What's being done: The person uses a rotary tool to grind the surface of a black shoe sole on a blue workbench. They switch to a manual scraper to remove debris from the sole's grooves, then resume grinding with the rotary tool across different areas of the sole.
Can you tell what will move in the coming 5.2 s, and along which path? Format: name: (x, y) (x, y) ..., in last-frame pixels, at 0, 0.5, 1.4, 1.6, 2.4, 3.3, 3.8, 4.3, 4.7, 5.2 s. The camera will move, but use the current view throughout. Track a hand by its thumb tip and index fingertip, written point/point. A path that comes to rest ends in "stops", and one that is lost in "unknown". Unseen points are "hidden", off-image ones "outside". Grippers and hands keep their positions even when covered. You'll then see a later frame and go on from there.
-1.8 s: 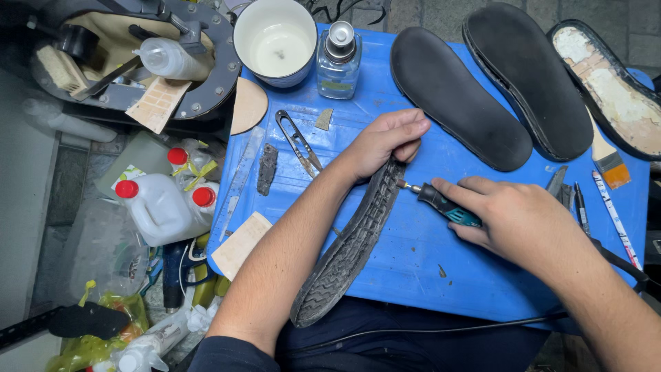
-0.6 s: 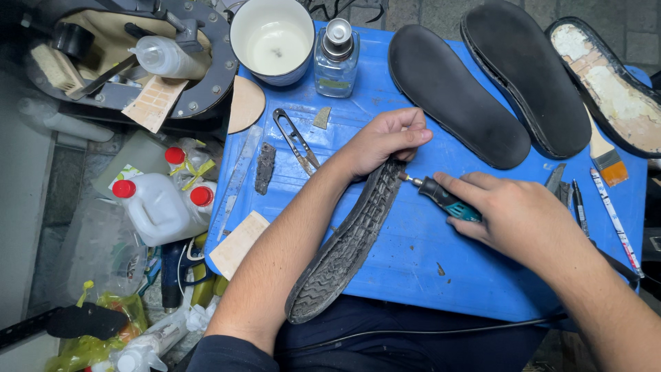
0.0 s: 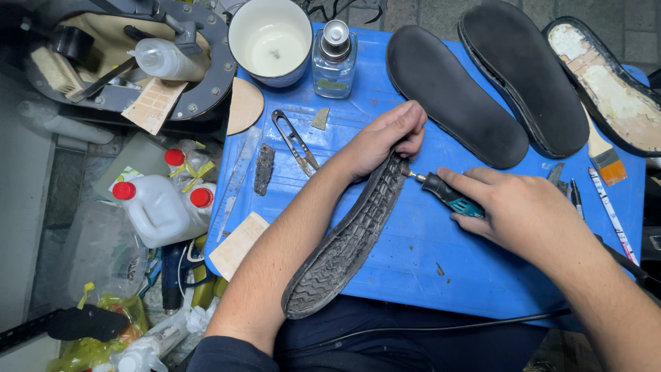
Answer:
worn black treaded shoe sole: (350, 234) (350, 233) (365, 236) (365, 236) (365, 236) (371, 235) (364, 239) (373, 224) (376, 227) (364, 235)
teal Makita rotary tool: (487, 216) (489, 219) (535, 228) (528, 205) (507, 177) (491, 190) (479, 197) (472, 204) (466, 201) (469, 198)
left hand: (417, 106)/(416, 133) (413, 100)/(417, 131) (408, 124)/(406, 123) (394, 105)/(389, 114) (471, 253)/(483, 173) (421, 162)/(426, 154) (423, 182)/(422, 174) (402, 139)/(393, 137) (396, 112)/(381, 114) (398, 154)/(368, 130)
right hand: (452, 222)/(437, 171) (451, 227)/(434, 174) (508, 213)/(499, 171) (545, 177)/(519, 152) (548, 152)/(533, 122) (489, 166)/(497, 131) (464, 182)/(476, 141) (460, 196)/(461, 141) (450, 197)/(463, 138) (522, 186)/(520, 163)

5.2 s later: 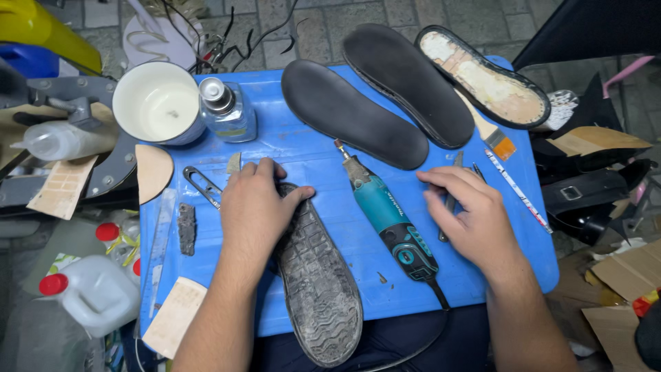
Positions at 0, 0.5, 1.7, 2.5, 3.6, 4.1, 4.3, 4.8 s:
worn black treaded shoe sole: (313, 271) (328, 266) (330, 256) (338, 255) stops
teal Makita rotary tool: (388, 217) (388, 217) (428, 215) (466, 220) stops
grey and red utility knife: (450, 199) (480, 202) (452, 263) (367, 252) (369, 212) (369, 210) (369, 210) (369, 215)
left hand: (311, 194)/(277, 177) (286, 180)/(293, 166) (287, 166)/(294, 152) (294, 168)/(299, 154) (303, 156)/(313, 155) (322, 171)/(312, 161) (321, 171)/(309, 162) (321, 168)/(304, 164)
right hand: (427, 198)/(421, 176) (471, 184)/(481, 176) (419, 250)/(454, 246) (347, 234)/(369, 238) (340, 198)/(338, 190) (340, 198)/(339, 190) (340, 198)/(339, 191) (342, 201)/(342, 196)

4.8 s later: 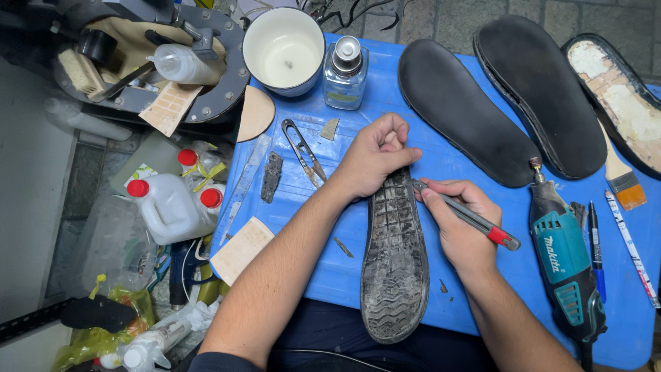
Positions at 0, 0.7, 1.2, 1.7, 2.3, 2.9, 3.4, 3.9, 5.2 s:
grey and red utility knife: (468, 215) (466, 224) (467, 232) (466, 241) (468, 252) (473, 207) (469, 215) (466, 222) (475, 216)
right hand: (429, 193)/(430, 187) (430, 200)/(430, 196) (430, 207)/(430, 202) (430, 214)/(431, 210) (431, 226)/(432, 221) (431, 187)/(431, 180) (428, 193)/(428, 187) (428, 200)/(430, 195) (435, 195)/(435, 186)

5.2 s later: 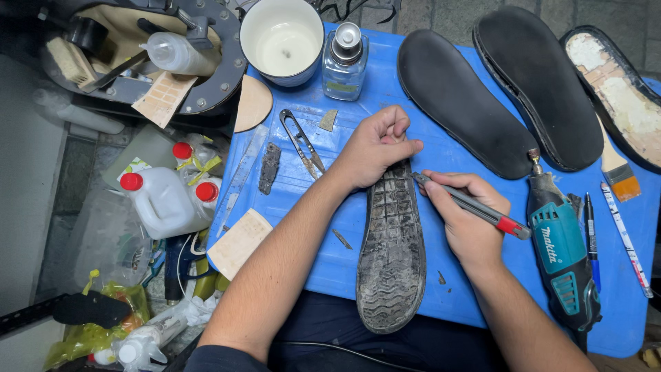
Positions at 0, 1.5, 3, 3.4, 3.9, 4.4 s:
grey and red utility knife: (473, 206) (474, 224) (468, 245) (475, 255) (473, 231) (471, 222)
right hand: (433, 185)/(433, 177) (436, 202)/(439, 195) (429, 220)/(432, 218) (434, 229)/(435, 224) (428, 208)/(429, 203) (425, 210)/(426, 201)

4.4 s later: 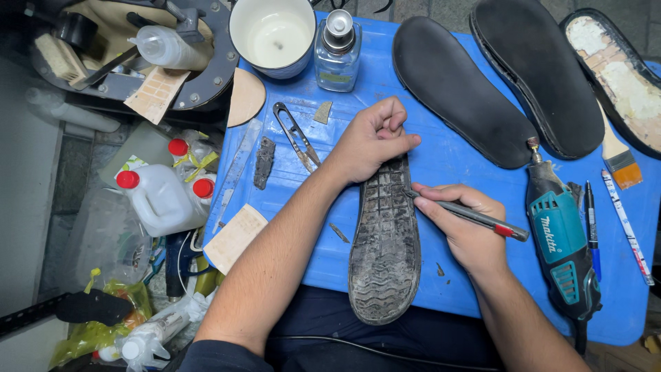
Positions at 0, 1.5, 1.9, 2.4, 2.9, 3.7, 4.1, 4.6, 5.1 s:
worn black treaded shoe sole: (385, 229) (398, 237) (403, 243) (414, 242) (414, 238) (414, 230) (413, 230) (417, 224) (409, 239)
grey and red utility knife: (468, 214) (505, 226) (474, 228) (469, 227) (472, 225) (477, 223) (475, 224) (498, 220) (497, 215)
left hand: (417, 142)/(391, 133) (403, 208)/(412, 195) (409, 211)/(409, 199) (416, 204)/(417, 185) (410, 170)/(404, 168) (404, 182)/(398, 166) (404, 170)/(401, 152) (407, 134)/(421, 125) (413, 133)/(429, 148)
right hand: (422, 203)/(423, 194) (498, 195)/(470, 189) (423, 212)/(456, 221) (425, 207)/(452, 219) (430, 206)/(456, 219) (433, 202)/(458, 216) (433, 202)/(456, 217) (444, 204)/(472, 211) (469, 191)/(462, 182)

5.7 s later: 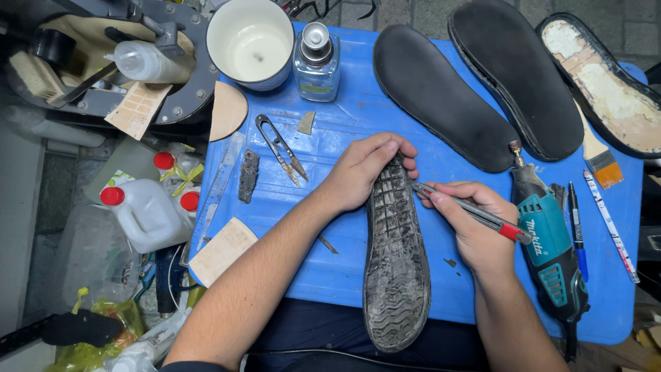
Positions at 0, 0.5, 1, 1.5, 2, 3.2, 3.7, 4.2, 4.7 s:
worn black treaded shoe sole: (396, 246) (393, 246) (391, 245) (396, 250) (391, 262) (392, 262) (398, 263) (394, 261) (394, 252)
grey and red utility knife: (474, 212) (471, 219) (478, 213) (490, 232) (456, 231) (451, 229) (448, 227) (445, 228) (456, 220)
left hand: (393, 144)/(411, 155) (391, 141)/(410, 156) (395, 144)/(417, 149) (411, 184)/(422, 165) (415, 210)/(411, 184) (410, 203)/(408, 194) (408, 195)/(409, 188) (401, 149)/(403, 164) (397, 147)/(408, 159)
right hand: (436, 196)/(437, 188) (435, 205)/(435, 199) (444, 200)/(446, 190) (482, 199)/(470, 198) (431, 223)/(427, 211) (417, 226)/(417, 209) (416, 223)/(414, 207) (417, 219)/(414, 206) (456, 196)/(433, 198)

